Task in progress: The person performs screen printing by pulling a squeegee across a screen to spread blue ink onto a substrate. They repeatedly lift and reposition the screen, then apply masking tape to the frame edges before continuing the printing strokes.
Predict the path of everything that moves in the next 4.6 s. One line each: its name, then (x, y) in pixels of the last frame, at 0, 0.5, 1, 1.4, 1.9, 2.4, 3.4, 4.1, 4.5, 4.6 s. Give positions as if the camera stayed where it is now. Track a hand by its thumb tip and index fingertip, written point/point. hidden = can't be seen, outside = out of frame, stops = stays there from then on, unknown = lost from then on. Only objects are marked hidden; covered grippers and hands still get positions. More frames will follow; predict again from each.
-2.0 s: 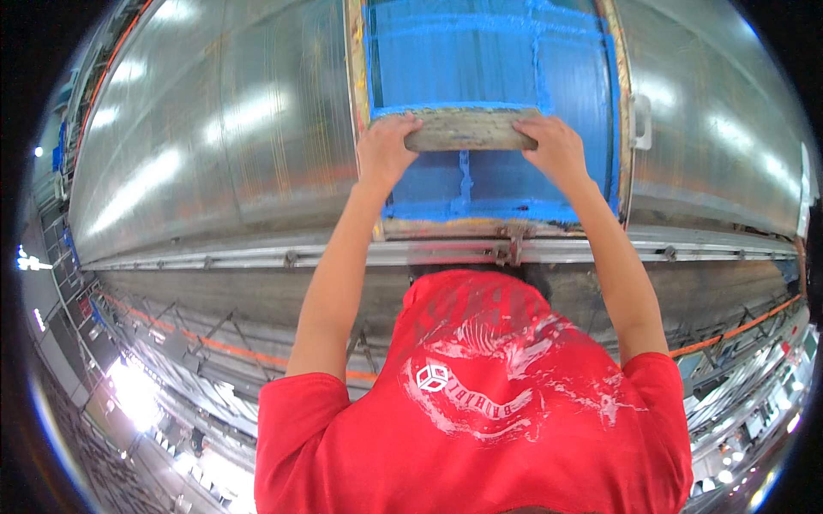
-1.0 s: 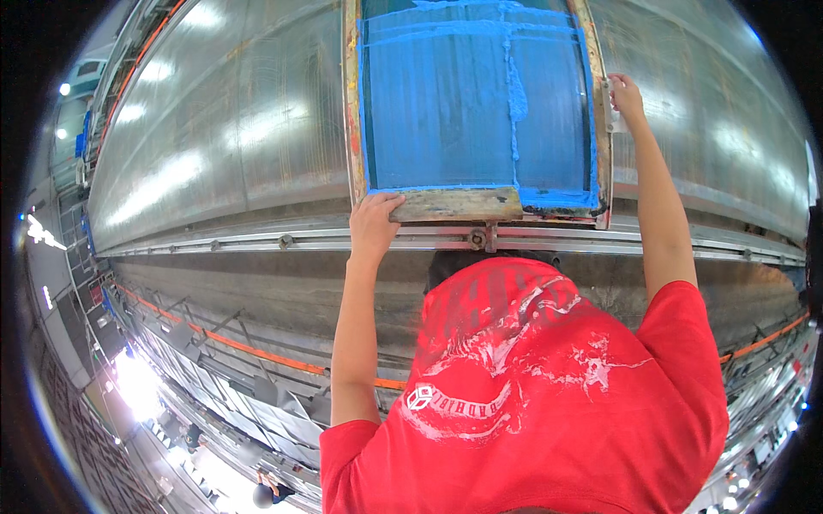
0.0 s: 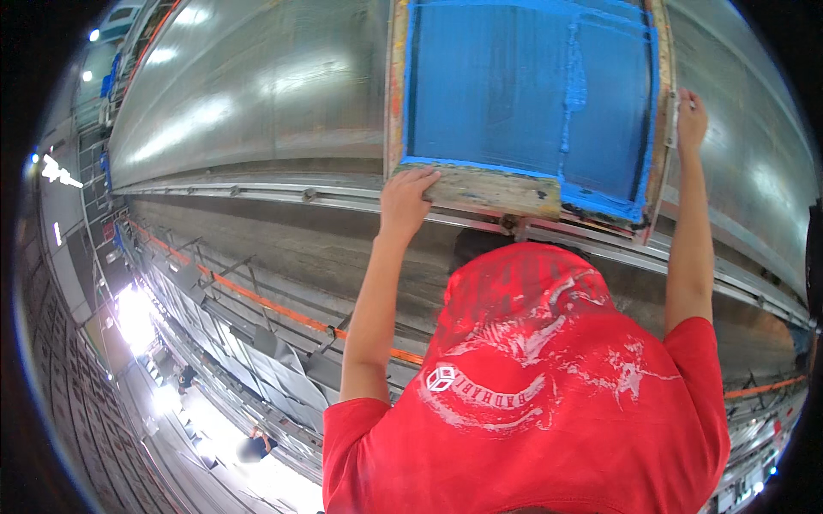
wooden screen printing frame with blue ink: (530, 75) (417, 50) (368, 61) (377, 57) stops
wooden squeegee: (486, 191) (371, 169) (322, 167) (322, 152) (324, 130) (329, 15) (317, 154) (371, 13) (391, 58) (388, 89)
left hand: (426, 198)/(437, 172) (324, 181)/(329, 160) (285, 177)/(286, 160) (295, 160)/(285, 151) (311, 140)/(296, 130) (306, 29)/(299, 26) (296, 164)/(288, 153) (340, 32)/(338, 23) (348, 74)/(358, 57) (342, 102)/(353, 81)
right hand: (682, 89)/(683, 90) (569, 29)/(574, 30) (496, 30)/(502, 32) (503, 39)/(517, 37) (330, 132)/(369, 123) (354, 8)/outside (347, 160)/(355, 145) (413, 8)/outside (441, 68)/(441, 52) (436, 105)/(434, 86)

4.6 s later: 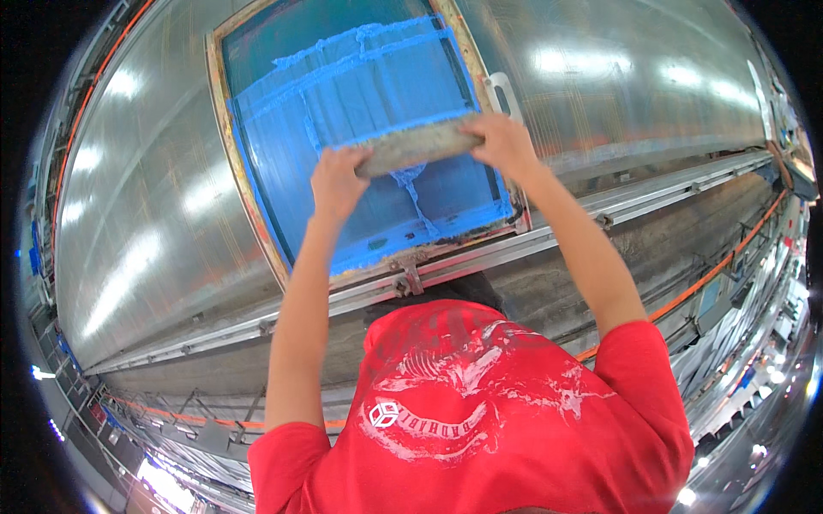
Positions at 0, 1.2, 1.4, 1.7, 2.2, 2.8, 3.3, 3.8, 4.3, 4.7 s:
wooden screen printing frame with blue ink: (360, 118) (355, 111) (353, 105) (348, 102) (349, 105) (353, 114) (354, 111) (345, 107) (252, 159) (255, 165)
wooden squeegee: (417, 146) (435, 231) (429, 230) (417, 230) (416, 228) (429, 230) (430, 237) (436, 236) (304, 290) (297, 293)
left hand: (362, 177)/(368, 149) (385, 266)/(389, 242) (383, 267)/(385, 241) (379, 264)/(380, 238) (374, 267)/(375, 242) (384, 265)/(387, 239) (382, 276)/(386, 249) (386, 274)/(389, 248) (264, 312)/(267, 295) (260, 309)/(264, 296)
right hand: (475, 150)/(465, 131) (477, 65)/(474, 66) (476, 67)/(474, 69) (473, 68)/(471, 69) (471, 70)/(469, 70) (479, 65)/(475, 67) (484, 69)/(483, 69) (496, 54)/(490, 50) (337, 135)/(337, 131) (339, 153)/(344, 141)

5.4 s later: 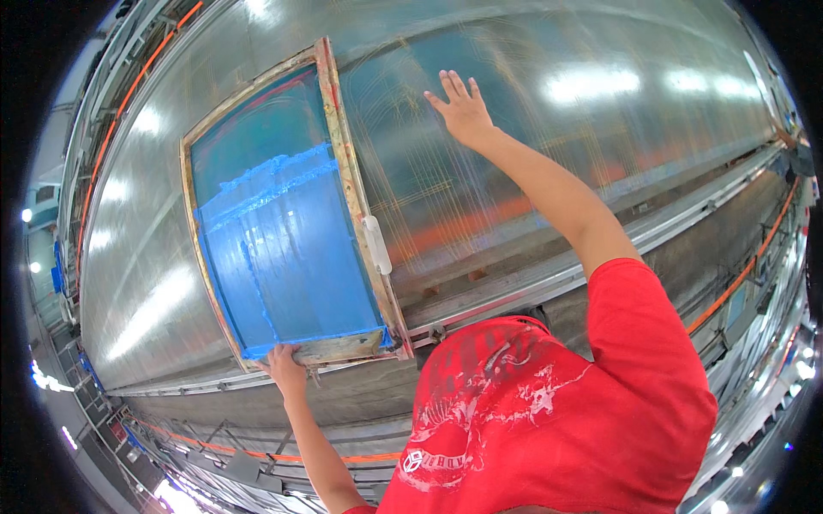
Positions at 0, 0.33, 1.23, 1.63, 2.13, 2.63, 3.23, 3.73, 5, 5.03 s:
wooden screen printing frame with blue ink: (280, 216) (279, 213) (283, 218) (278, 219) (275, 217) (284, 211) (285, 211) (282, 235) (159, 287) (151, 289)
wooden squeegee: (328, 350) (330, 352) (324, 359) (316, 361) (315, 356) (312, 340) (319, 335) (332, 319) hidden hidden
left hand: (296, 361)/(296, 349) (295, 362)/(297, 350) (297, 366)/(294, 357) (287, 366)/(289, 358) (284, 365)/(288, 356) (283, 352)/(285, 344) (287, 344)/(291, 338) (312, 328)/(311, 317) (212, 401)/(206, 389) (211, 403)/(204, 390)
right hand: (450, 111)/(430, 94) (467, 136)/(440, 125) (584, 101)/(578, 97) (614, 88)/(606, 71) (641, 117)/(639, 102) (654, 229)/(633, 228) (577, 232)/(585, 224) (407, 174)/(412, 162) (115, 413)/(97, 356) (109, 417)/(89, 359)

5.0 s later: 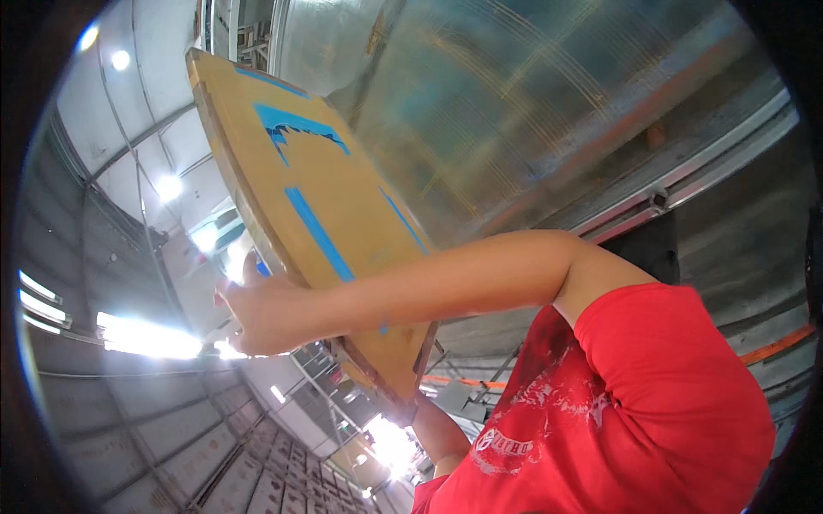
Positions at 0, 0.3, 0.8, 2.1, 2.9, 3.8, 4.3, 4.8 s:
wooden screen printing frame with blue ink: (315, 225) (312, 242) (313, 241) (323, 223) (474, 119) (460, 103) (461, 110) (466, 119)
wooden squeegee: hidden hidden hidden hidden (527, 196) (399, 59) (475, 107) (531, 211)
left hand: (408, 333)/(400, 320) (421, 347)/(413, 337) (425, 346)/(419, 335) (421, 328)/(416, 316) (523, 210)/(493, 217) (398, 80)/(385, 83) (466, 134)/(460, 117) (520, 223)/(516, 218)
right hand: (242, 339)/(232, 293) (246, 358)/(235, 308) (247, 360)/(235, 309) (250, 328)/(241, 273) (505, 31)/(505, 22) (525, 35)/(525, 30) (517, 24)/(522, 22) (509, 23)/(516, 20)

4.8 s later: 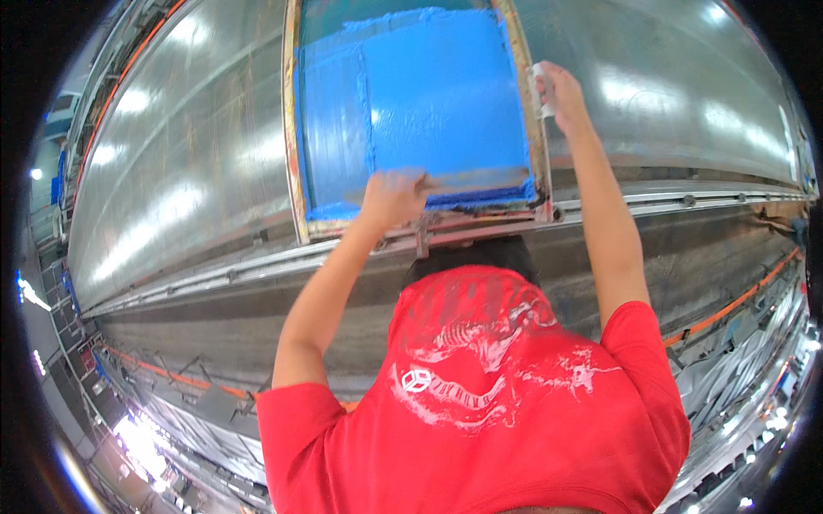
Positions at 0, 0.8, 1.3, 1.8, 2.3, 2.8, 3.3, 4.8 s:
wooden squeegee: (444, 184) (352, 26) (371, 186) (363, 205) (286, 129) (266, 138) hidden hidden
left hand: (428, 189)/(420, 185) (346, 36)/(330, 33) (354, 206)/(365, 182) (338, 222)/(338, 204) (265, 126)/(279, 141) (235, 149)/(227, 156) (671, 172)/(673, 168) (769, 227)/(767, 224)
right hand: (542, 63)/(539, 65) (551, 82)/(549, 80) (555, 73)/(551, 75) (569, 87)/(569, 86) (643, 278)/(643, 273) (524, 367)/(524, 361) (631, 287)/(624, 290) (756, 282)/(755, 281)

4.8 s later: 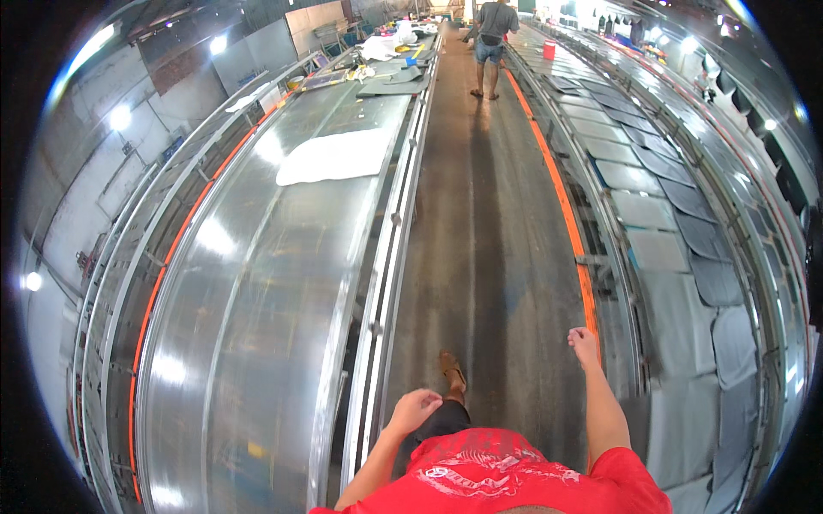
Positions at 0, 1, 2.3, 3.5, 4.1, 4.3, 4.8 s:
thin dark gray strip of sheet material: hidden hidden hidden (371, 61) (332, 92) (322, 80) (299, 88)
left hand: (441, 403)/(438, 398) (464, 155)/(463, 155) (401, 92)/(398, 94) (375, 64)/(373, 65) (336, 93)/(332, 96) (350, 92)/(348, 96) (358, 87)/(357, 87)
right hand: (571, 333)/(569, 335) (531, 211)/(533, 209) (509, 109)/(508, 111) (388, 64)/(380, 60) (354, 74)/(353, 76) (328, 75)/(328, 79) (300, 94)/(302, 94)

